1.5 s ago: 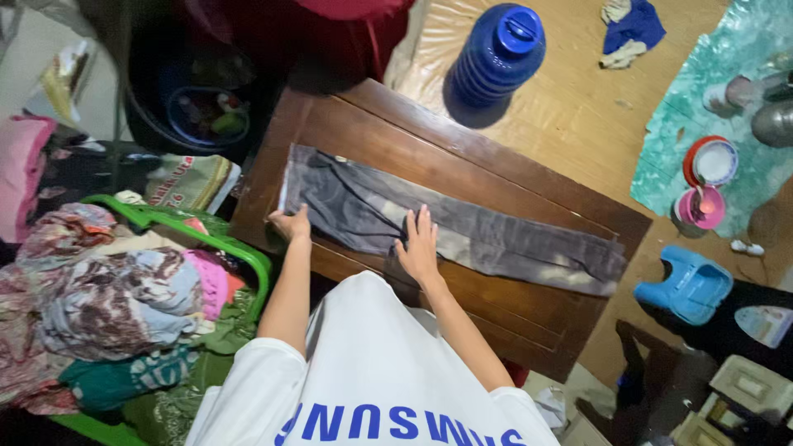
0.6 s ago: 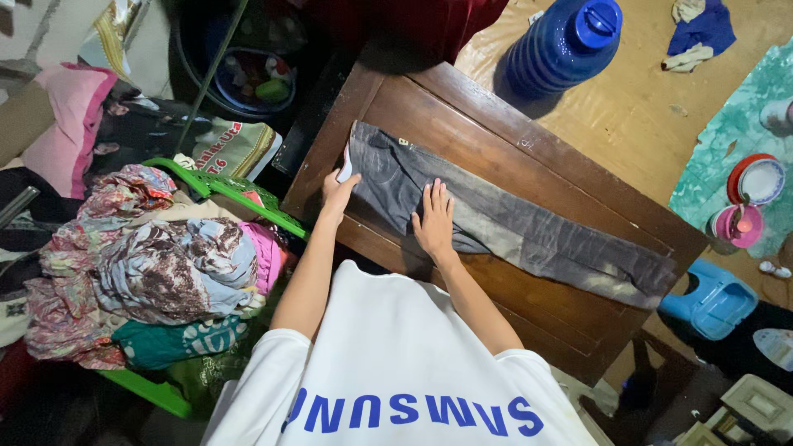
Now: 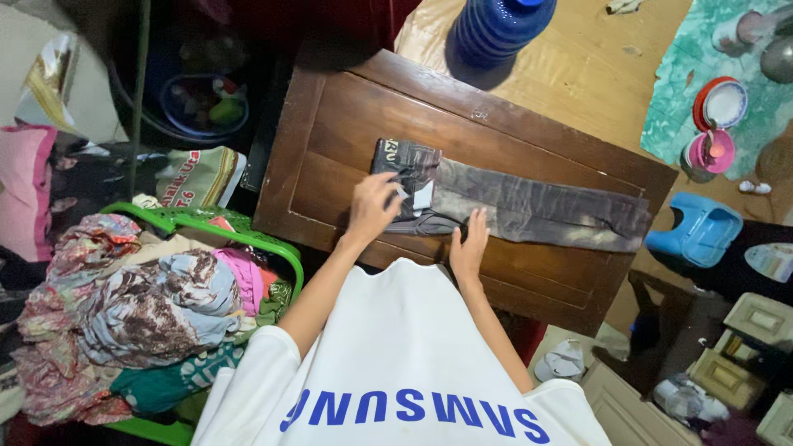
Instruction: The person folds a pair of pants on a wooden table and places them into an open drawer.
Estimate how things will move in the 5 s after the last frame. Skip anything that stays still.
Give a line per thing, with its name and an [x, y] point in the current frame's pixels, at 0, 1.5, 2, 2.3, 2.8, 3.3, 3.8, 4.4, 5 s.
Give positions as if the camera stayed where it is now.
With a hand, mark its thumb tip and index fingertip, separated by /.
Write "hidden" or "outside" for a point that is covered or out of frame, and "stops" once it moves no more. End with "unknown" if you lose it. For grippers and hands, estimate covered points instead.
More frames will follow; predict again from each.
dark gray faded pants: [502, 202] [512, 207] [512, 206] [475, 197] [498, 204] [495, 202] [493, 198] [473, 194] [469, 191]
left hand: [406, 207]/[405, 195] [389, 194]/[379, 197] [396, 200]/[379, 189] [351, 182]/[341, 169] [442, 224]/[443, 191] [412, 192]/[393, 169] [411, 191]/[400, 164] [388, 179]/[377, 171] [435, 199]/[434, 180]
right hand: [457, 228]/[475, 208] [433, 241]/[438, 243] [420, 233]/[428, 206] [449, 234]/[461, 212] [470, 233]/[483, 214] [431, 217]/[446, 189] [425, 225]/[441, 198] [450, 225]/[467, 203] [463, 227]/[479, 205]

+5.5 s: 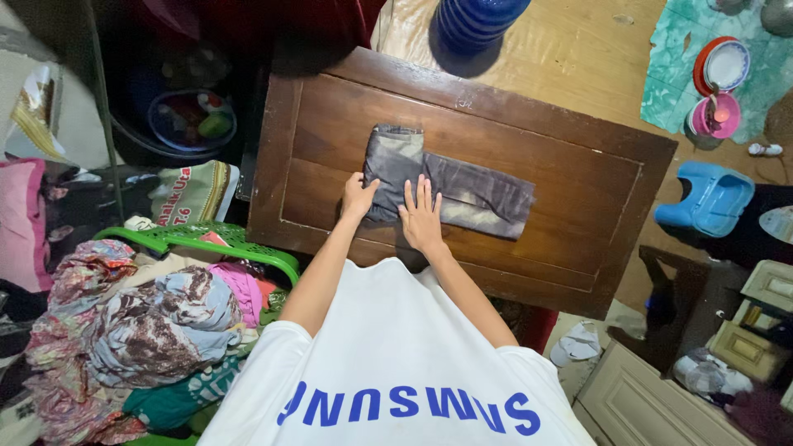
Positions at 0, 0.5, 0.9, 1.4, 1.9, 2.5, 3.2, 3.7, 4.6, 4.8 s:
dark gray faded pants: [444, 185] [409, 178] [419, 187] [398, 177] [411, 178] [423, 199] [449, 225] [571, 325] [694, 362] [747, 361]
left hand: [378, 180]/[369, 177] [362, 174]/[352, 162] [383, 188]/[371, 173] [370, 177]/[352, 166] [406, 216]/[405, 205] [403, 199]/[386, 173] [434, 216]/[421, 196] [572, 310]/[569, 280] [708, 343]/[712, 334] [775, 343]/[779, 337]
right hand: [398, 209]/[408, 181] [455, 237]/[456, 214] [453, 231]/[438, 223] [414, 216]/[426, 187] [458, 203]/[466, 181] [441, 226]/[451, 212] [468, 231]/[467, 226] [573, 347]/[583, 338] [679, 382]/[683, 379] [720, 376]/[722, 375]

